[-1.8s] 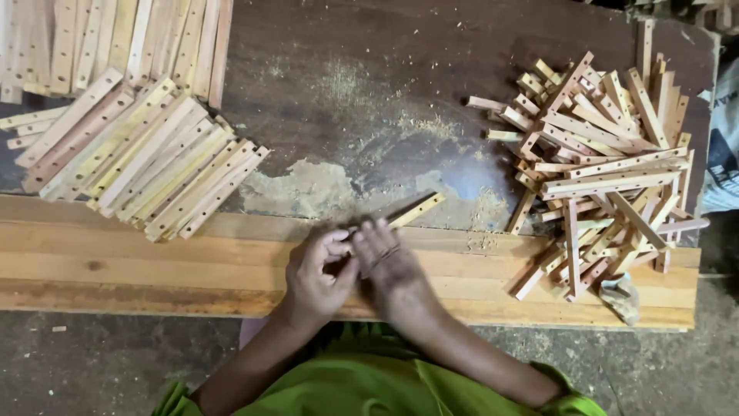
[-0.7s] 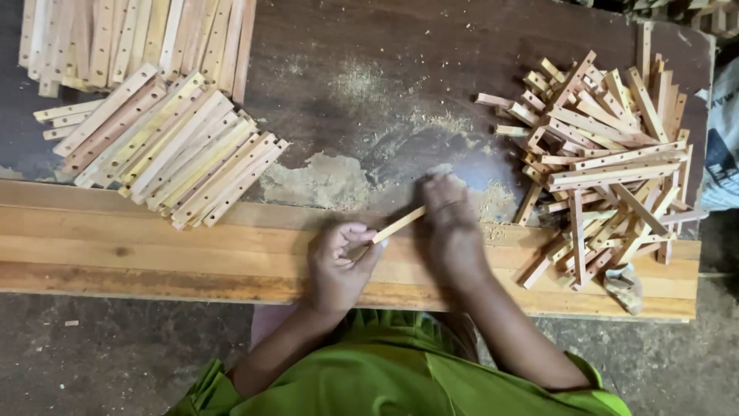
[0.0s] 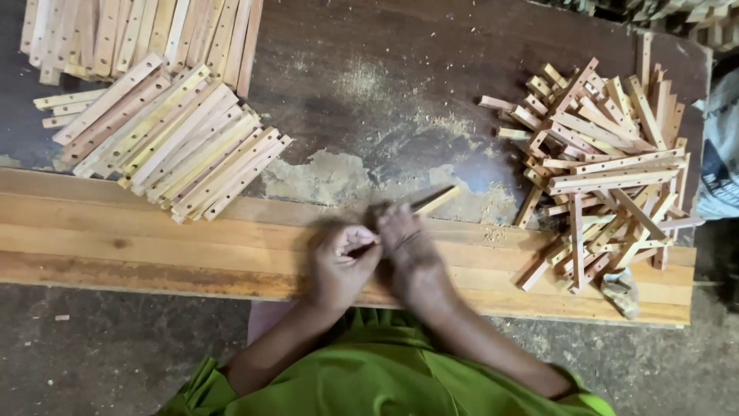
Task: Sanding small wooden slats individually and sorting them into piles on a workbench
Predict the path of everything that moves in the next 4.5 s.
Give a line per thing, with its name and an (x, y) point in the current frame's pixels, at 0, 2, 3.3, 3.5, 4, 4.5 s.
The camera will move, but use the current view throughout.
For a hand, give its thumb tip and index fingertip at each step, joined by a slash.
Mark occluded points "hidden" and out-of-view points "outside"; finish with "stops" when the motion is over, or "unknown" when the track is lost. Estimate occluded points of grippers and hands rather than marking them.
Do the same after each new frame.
yellowish wooden slat with holes: (423, 209) (411, 214) (419, 203) (409, 212) (406, 202) (410, 211)
left hand: (381, 237)/(366, 237) (385, 240)/(366, 254) (379, 242)/(366, 233) (381, 240)/(369, 232) (380, 228)/(372, 221) (383, 239)/(368, 250)
right hand: (404, 251)/(385, 213) (442, 198)/(437, 165) (401, 243)/(383, 213) (437, 199)/(434, 167) (443, 189)/(439, 162) (438, 207)/(430, 181)

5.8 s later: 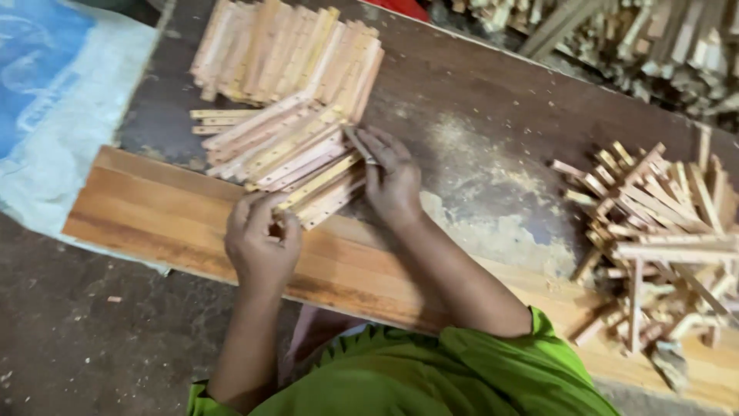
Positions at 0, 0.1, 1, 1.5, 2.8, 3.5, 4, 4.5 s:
small flat sanding block: (359, 143) (369, 151) (570, 248) hidden hidden (505, 216) hidden hidden
pinkish wooden slat with holes: (573, 172) (573, 172) (530, 199) (501, 246) (490, 239) (480, 239) (488, 243) (490, 238)
left hand: (287, 211)/(288, 200) (296, 211)/(301, 200) (498, 213)/(498, 205) (466, 269)/(461, 262) (451, 265)/(451, 262) (450, 262)/(447, 251) (450, 268)/(433, 269) (441, 270)/(428, 279)
right hand: (368, 158)/(357, 134) (376, 163)/(367, 140) (565, 250)/(572, 241) (483, 276)/(471, 242) (471, 280)/(467, 239) (498, 241)/(504, 207) (480, 270)/(473, 234) (472, 281)/(459, 242)

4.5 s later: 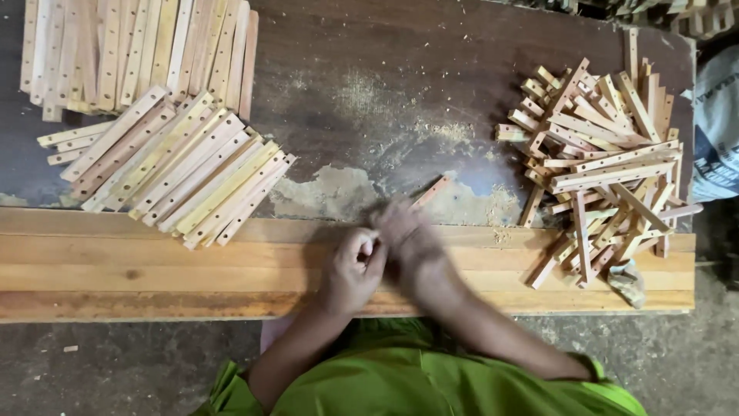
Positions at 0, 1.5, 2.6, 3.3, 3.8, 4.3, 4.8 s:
small flat sanding block: hidden hidden hidden (415, 162) (222, 131) (495, 201) (503, 202)
pinkish wooden slat with holes: (420, 200) (413, 215) (416, 217) (359, 214) (210, 183) (224, 187) (224, 187)
pale wooden slat with holes: (525, 120) (525, 120) (525, 120) (525, 120) (525, 120) (525, 120) (517, 139)
left hand: (379, 245)/(365, 259) (390, 242)/(374, 236) (394, 243)/(379, 244) (323, 247)/(318, 240) (167, 224)/(153, 220) (429, 184)/(432, 160) (489, 151)/(491, 139)
right hand: (411, 250)/(387, 214) (441, 209)/(429, 178) (448, 216)/(438, 181) (416, 168)/(410, 148) (237, 136)/(215, 118) (488, 203)/(489, 188) (503, 203)/(502, 190)

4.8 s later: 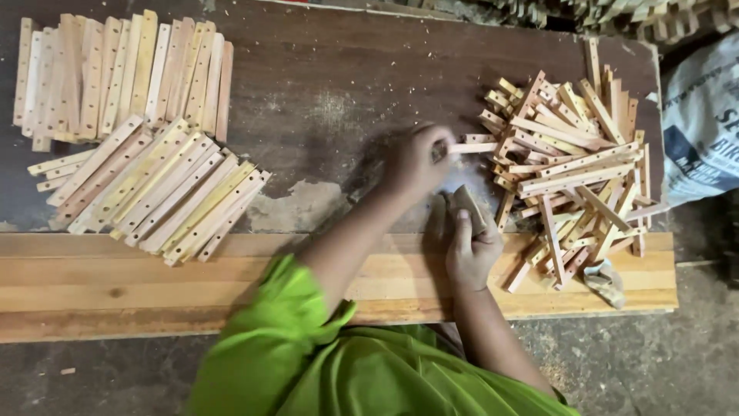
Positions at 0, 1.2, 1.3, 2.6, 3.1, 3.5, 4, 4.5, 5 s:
pale wooden slat with holes: (476, 148) (367, 227) (380, 217) (373, 217) (385, 223) (383, 219) (377, 219) (372, 223) (383, 217)
left hand: (453, 161)/(452, 149) (352, 251)/(346, 248) (349, 249)/(344, 246) (351, 245)/(343, 241) (356, 252)/(342, 241) (355, 255)/(343, 257) (356, 252)/(339, 268) (350, 252)/(334, 253) (357, 256)/(343, 250)
right hand: (466, 209)/(465, 197) (395, 231)/(386, 196) (372, 264)/(354, 221) (387, 236)/(376, 197) (382, 261)/(366, 233) (373, 258)/(351, 228) (391, 249)/(368, 214) (405, 207)/(395, 179) (402, 230)/(384, 199)

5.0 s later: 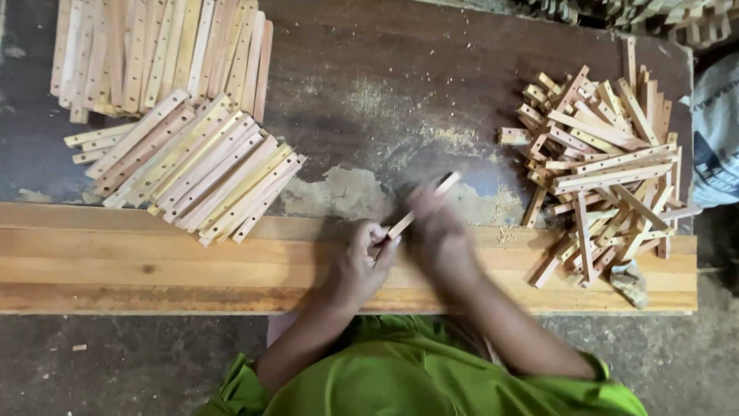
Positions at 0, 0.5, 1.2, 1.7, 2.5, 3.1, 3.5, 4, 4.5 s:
small flat sanding block: hidden (448, 172) (439, 171) (443, 166) (449, 158) (159, 100) (379, 113) (494, 213) (514, 209)
pale wooden slat with holes: (421, 206) (421, 210) (407, 201) (425, 204) (404, 199) (146, 145) stops
left hand: (391, 243)/(378, 236) (393, 241)/(381, 238) (384, 224)/(365, 214) (390, 238)/(378, 238) (368, 232)/(366, 227) (104, 189)/(94, 184) (318, 163)/(307, 152) (511, 151)/(511, 141) (509, 159)/(508, 153)
right hand: (433, 221)/(417, 188) (451, 202)/(443, 169) (433, 201)/(426, 173) (419, 227)/(405, 195) (455, 170)/(442, 148) (178, 108)/(142, 93) (370, 123)/(370, 104) (489, 206)/(499, 211) (507, 205)/(513, 209)

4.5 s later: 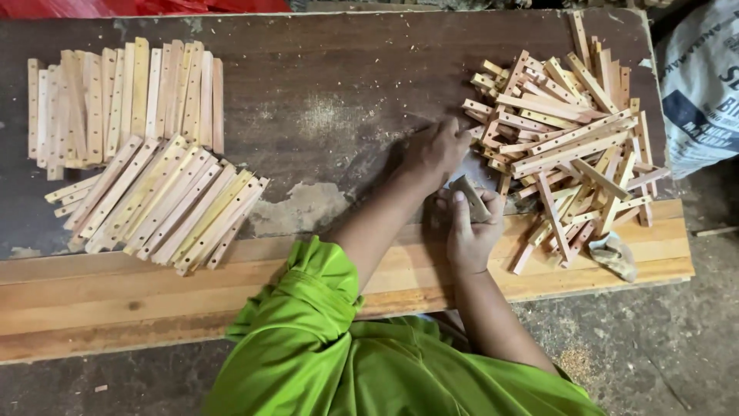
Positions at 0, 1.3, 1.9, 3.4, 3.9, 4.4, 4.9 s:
small flat sanding block: (469, 198) hidden hidden hidden hidden (402, 188) (409, 189)
yellowish wooden slat with holes: (475, 133) (366, 229) (372, 221) (371, 221) (365, 231) (369, 223) (375, 230)
left hand: (465, 148)/(461, 143) (348, 255)/(330, 242) (348, 258)/(333, 243) (347, 256)/(344, 245) (351, 256)/(347, 249) (347, 254)/(340, 241) (356, 258)/(339, 257)
right hand: (461, 194)/(469, 197) (406, 234)/(385, 198) (382, 244)/(365, 210) (372, 255)/(344, 226) (399, 230)/(381, 198) (412, 205)/(400, 173) (420, 217)/(403, 185)

